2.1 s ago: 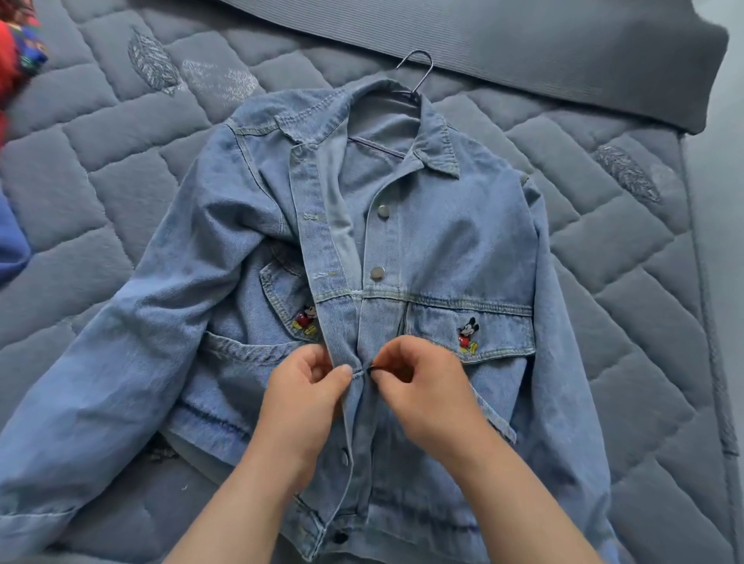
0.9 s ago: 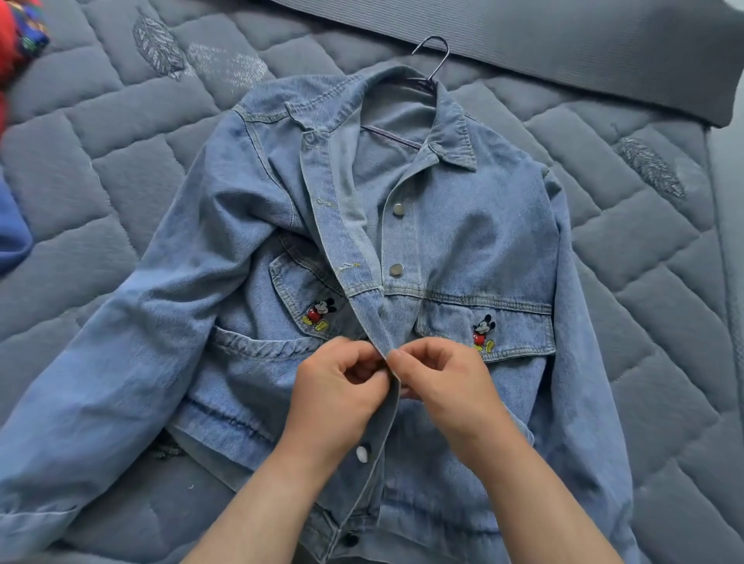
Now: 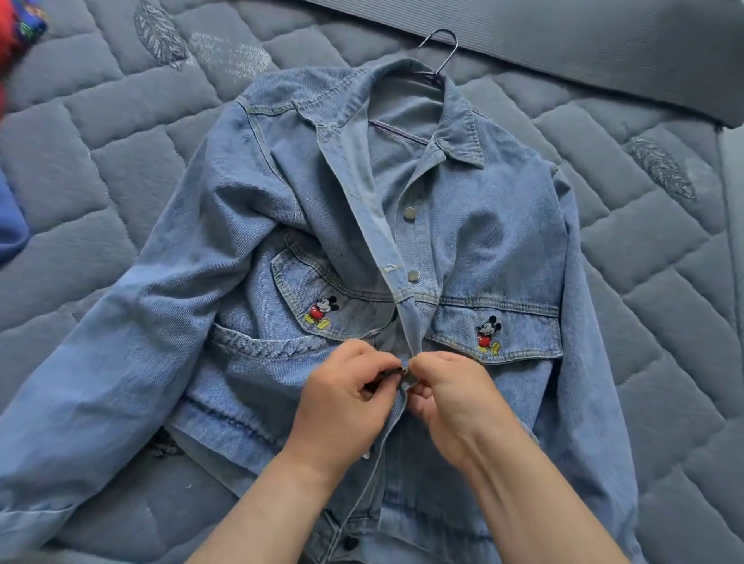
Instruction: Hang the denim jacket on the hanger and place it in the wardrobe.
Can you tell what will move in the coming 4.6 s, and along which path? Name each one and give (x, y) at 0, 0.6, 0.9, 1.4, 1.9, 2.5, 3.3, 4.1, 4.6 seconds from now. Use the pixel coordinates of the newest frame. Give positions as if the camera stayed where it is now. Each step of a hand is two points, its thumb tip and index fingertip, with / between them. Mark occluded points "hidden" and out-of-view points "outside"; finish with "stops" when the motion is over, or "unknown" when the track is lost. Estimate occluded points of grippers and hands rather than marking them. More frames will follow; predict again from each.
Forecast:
left hand: (395, 372)/(403, 364) (404, 373)/(406, 364) (386, 357)/(392, 356) (375, 355)/(383, 354) (385, 359)/(391, 353) (391, 359)/(396, 355) (372, 357)/(381, 359) (371, 348)/(366, 355) (375, 347)/(381, 352)
right hand: (401, 373)/(410, 365) (409, 371)/(425, 361) (399, 350)/(398, 349) (384, 368)/(388, 363) (392, 345)/(389, 352) (400, 361)/(405, 350) (389, 364)/(398, 353) (372, 358)/(377, 343) (378, 360)/(381, 347)

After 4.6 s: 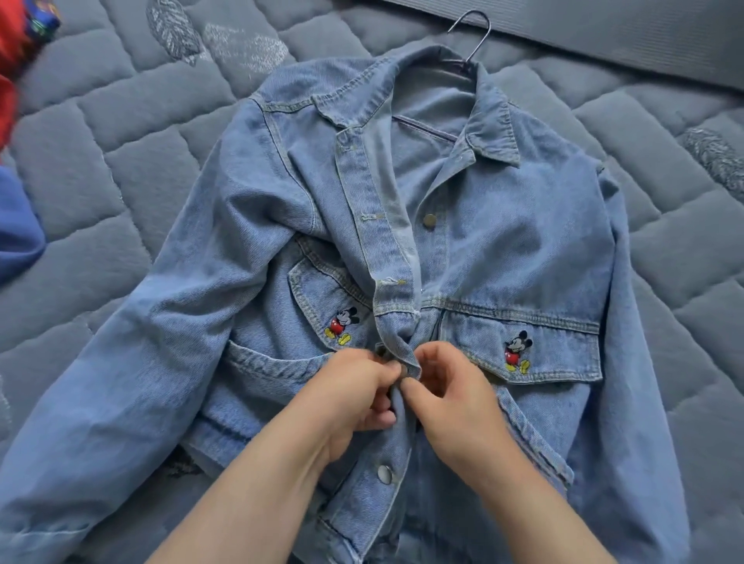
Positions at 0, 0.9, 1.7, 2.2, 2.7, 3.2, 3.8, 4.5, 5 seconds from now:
blue denim jacket: (395, 316) (405, 285) (415, 250) (413, 253) (415, 250) (407, 253) (407, 252) (402, 250) (396, 227)
left hand: (399, 366)/(405, 373) (376, 287)/(388, 275) (430, 273)/(450, 263) (439, 279)/(441, 270) (437, 275)/(442, 276) (420, 277)/(423, 278) (411, 276)/(415, 282) (416, 272)/(414, 273) (407, 235)/(384, 255)
right hand: (402, 382)/(406, 370) (429, 290)/(424, 294) (442, 275)/(437, 266) (441, 260)/(433, 260) (440, 279)/(438, 272) (431, 284)/(437, 264) (416, 289)/(423, 270) (411, 291)/(409, 270) (425, 253)/(418, 242)

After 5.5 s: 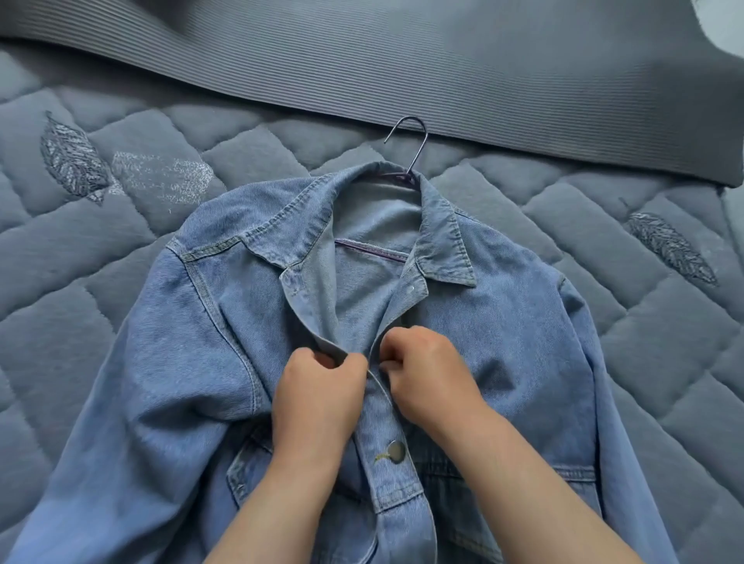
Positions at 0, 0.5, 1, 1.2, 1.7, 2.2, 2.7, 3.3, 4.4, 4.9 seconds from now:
blue denim jacket: (366, 390) (376, 383) (380, 387) (377, 384) (376, 389) (379, 390) (382, 393) (383, 392) (382, 385) (379, 384)
left hand: (355, 353)/(338, 369) (376, 355)/(372, 358) (373, 347)/(361, 371) (368, 346)/(360, 367) (372, 349)/(376, 337) (383, 353)/(372, 360) (382, 358)/(375, 359) (382, 359)/(379, 355) (378, 334)/(378, 343) (366, 330)/(369, 339)
right hand: (384, 360)/(381, 362) (383, 351)/(379, 342) (385, 347)/(378, 347) (386, 347)/(382, 344) (376, 348)/(367, 342) (376, 343)/(377, 344) (381, 343)/(382, 349) (389, 353)/(396, 354) (380, 350)/(393, 331) (372, 348)/(380, 363)

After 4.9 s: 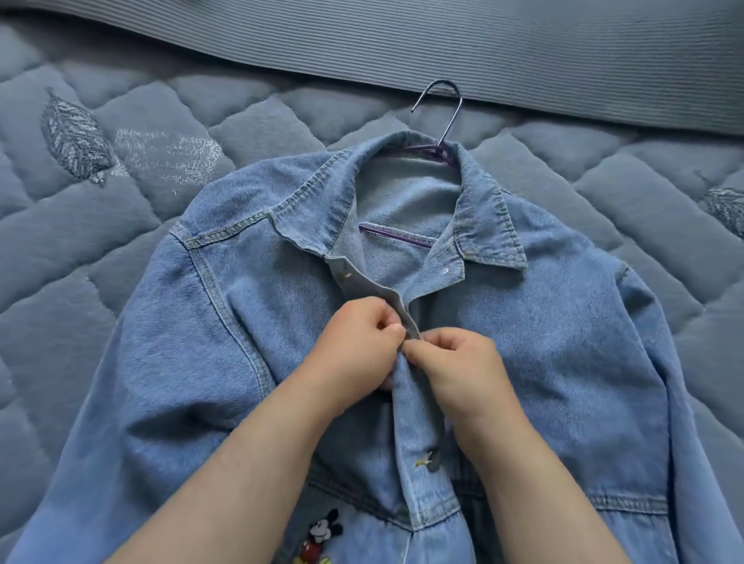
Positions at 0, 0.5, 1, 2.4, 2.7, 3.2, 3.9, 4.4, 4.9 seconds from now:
blue denim jacket: (407, 390) (402, 394) (405, 372) (406, 357) stops
left hand: (392, 326)/(395, 338) (398, 338)/(404, 336) (383, 253)/(352, 282) (402, 269)/(404, 265) (398, 260)/(405, 249) (406, 266)/(404, 268) (394, 259)/(397, 269) (385, 268)/(402, 267) (407, 270)/(402, 263)
right hand: (399, 348)/(408, 365) (413, 354)/(411, 354) (455, 295)/(445, 279) (406, 263)/(402, 255) (406, 263)/(402, 256) (411, 259)/(403, 255) (399, 259)/(405, 254) (404, 263)/(398, 258) (403, 261)/(409, 262)

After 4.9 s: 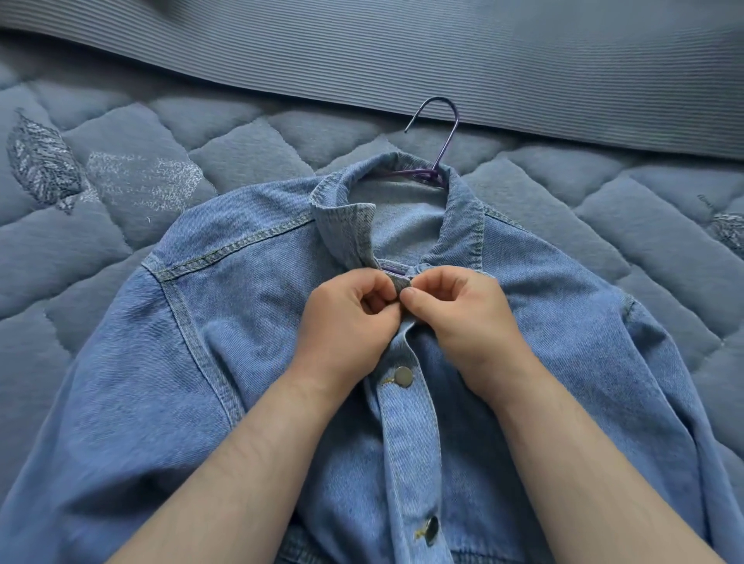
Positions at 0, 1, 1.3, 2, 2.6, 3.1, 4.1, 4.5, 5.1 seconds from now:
blue denim jacket: (398, 401) (406, 392) (407, 393) (404, 380) (399, 371) (397, 364) hidden hidden hidden
left hand: (401, 303)/(396, 296) (412, 279)/(401, 288) (401, 275)/(402, 285) (352, 167)/(335, 201) (342, 273)/(355, 230) (339, 180)/(339, 194) unknown
right hand: (397, 294)/(403, 295) (411, 301)/(419, 276) (409, 303)/(415, 282) (511, 249)/(514, 276) (462, 283)/(462, 264) (435, 139)/(443, 178) unknown

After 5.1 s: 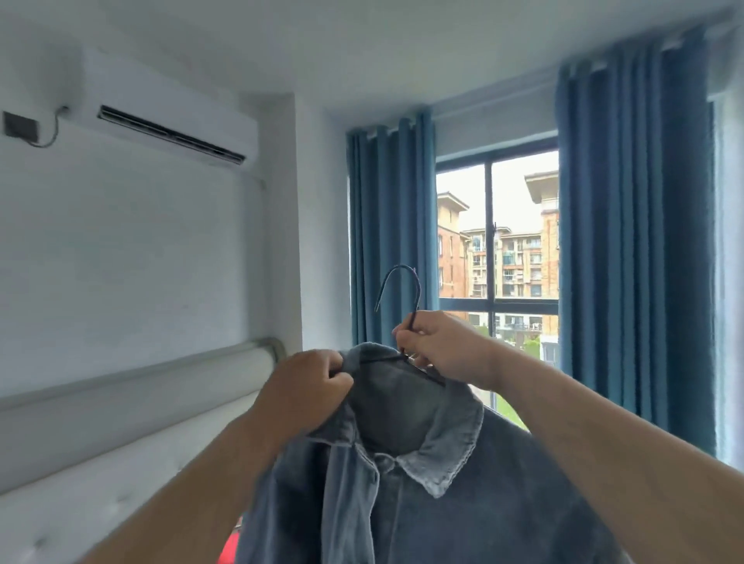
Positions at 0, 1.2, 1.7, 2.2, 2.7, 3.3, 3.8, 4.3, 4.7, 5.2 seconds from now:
blue denim jacket: (395, 488) (300, 463) (259, 473) (149, 450) (20, 466) outside outside outside outside outside
purple wire hanger: (406, 343) (280, 299) (266, 320) (156, 350) (57, 341) outside outside outside outside outside
left hand: (339, 374)/(328, 389) (247, 304)/(226, 313) (191, 355)/(213, 341) (36, 366)/(59, 375) outside outside outside outside outside outside
right hand: (393, 334)/(397, 349) (354, 337)/(343, 340) (258, 342)/(258, 333) (176, 360)/(163, 359) (44, 361)/(49, 349) outside outside outside outside outside

